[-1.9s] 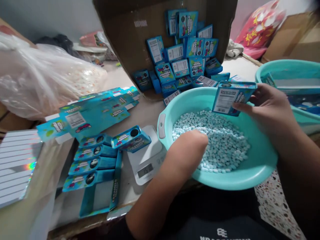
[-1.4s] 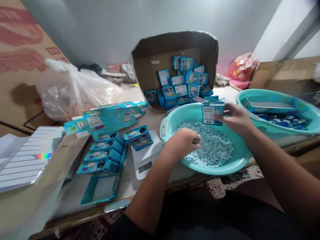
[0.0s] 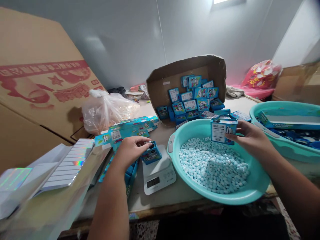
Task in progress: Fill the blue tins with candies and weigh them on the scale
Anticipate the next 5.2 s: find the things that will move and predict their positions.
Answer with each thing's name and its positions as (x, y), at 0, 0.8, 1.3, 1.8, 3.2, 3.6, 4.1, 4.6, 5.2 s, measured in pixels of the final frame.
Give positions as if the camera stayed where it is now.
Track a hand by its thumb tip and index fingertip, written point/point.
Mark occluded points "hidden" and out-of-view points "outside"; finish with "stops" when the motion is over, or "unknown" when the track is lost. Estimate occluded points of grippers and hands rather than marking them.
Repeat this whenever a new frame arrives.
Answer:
blue candy tin: (151, 153) (151, 153) (151, 153) (151, 153) (111, 197) (114, 190) (112, 188) (109, 192) (109, 192)
blue candy tin: (223, 131) (223, 130) (224, 131) (223, 131) (224, 132) (219, 132) (147, 147) (152, 151) (152, 154)
left hand: (152, 143)/(151, 142) (136, 147)/(140, 144) (143, 146)/(149, 144) (97, 160)/(73, 154) (114, 193)/(113, 185) (118, 184)/(116, 177) (122, 182)/(117, 173) (124, 187)/(84, 188) (126, 200)/(104, 195)
right hand: (225, 135)/(227, 129) (224, 135)/(225, 127) (225, 135)/(227, 129) (223, 136)/(227, 131) (223, 137)/(225, 129) (221, 137)/(223, 127) (151, 152)/(152, 140) (157, 155)/(152, 143) (155, 156)/(151, 147)

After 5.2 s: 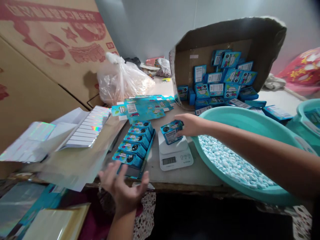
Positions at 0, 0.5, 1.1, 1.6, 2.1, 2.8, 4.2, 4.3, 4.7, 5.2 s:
blue candy tin: (172, 132) (173, 117) (174, 118) (173, 117) (172, 123) (169, 128) (169, 121) (171, 126) stops
left hand: (144, 169)/(127, 161) (189, 174)/(187, 163) (189, 172)/(180, 156) (184, 173)/(180, 156) (190, 177)/(194, 169) (192, 180)/(196, 176) (173, 123)/(167, 111) (174, 128)/(172, 117) (172, 121)/(172, 112) (164, 117)/(166, 110)
right hand: (175, 135)/(171, 125) (174, 122)/(176, 112) (175, 123)/(176, 113) (174, 123)/(176, 113) (173, 128)/(172, 116) (170, 134)/(167, 114) (206, 154)/(202, 136) (207, 157)/(200, 136) (214, 167)/(198, 146) (216, 146)/(209, 144)

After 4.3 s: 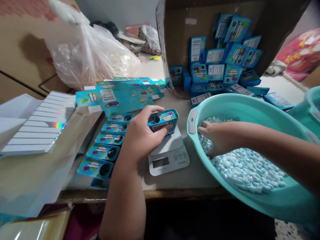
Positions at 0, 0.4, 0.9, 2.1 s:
blue candy tin: (163, 123) (162, 125) (162, 125) (209, 93)
left hand: (167, 125)/(164, 110) (163, 118)/(163, 103) (152, 113)/(154, 101) (212, 110)/(232, 97)
right hand: (207, 157)/(197, 131) (215, 170)/(195, 143) (217, 143)/(209, 142) (233, 73)/(215, 93)

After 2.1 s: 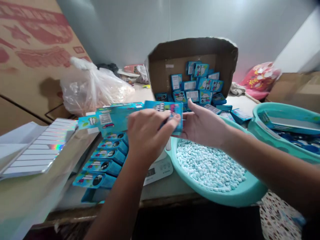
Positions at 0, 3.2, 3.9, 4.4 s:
blue candy tin: (165, 117) (146, 139) stops
left hand: (172, 126)/(177, 118) (129, 124)/(138, 125) (118, 124)/(129, 123) (121, 123)/(130, 122)

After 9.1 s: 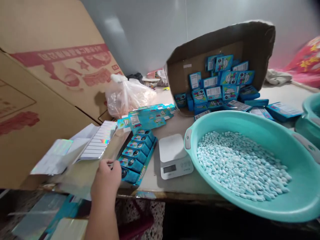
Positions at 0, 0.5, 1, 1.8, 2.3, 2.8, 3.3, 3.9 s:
bunch of round blue lids: hidden hidden (268, 146) (211, 174) (208, 192) (205, 189) (213, 181) (222, 190)
round blue lid: hidden hidden hidden (192, 166) (170, 143) (157, 129) (148, 120) (173, 172)
left hand: (118, 159)/(117, 162) (102, 163)/(106, 160) (226, 173)/(197, 132) (193, 163)/(205, 167) (143, 136)/(147, 133) (147, 133)/(140, 129) (156, 130)/(152, 124) (174, 168)/(177, 163)

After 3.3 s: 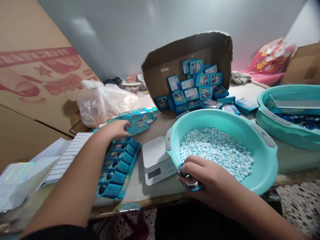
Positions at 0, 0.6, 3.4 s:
bunch of round blue lids: (189, 179) (197, 186) (178, 178)
round blue lid: (127, 127) (152, 178) hidden
left hand: (137, 136)/(133, 130) (152, 174)/(157, 167) (192, 178)/(200, 166)
right hand: (183, 181)/(187, 184) (182, 186)/(190, 192) unknown

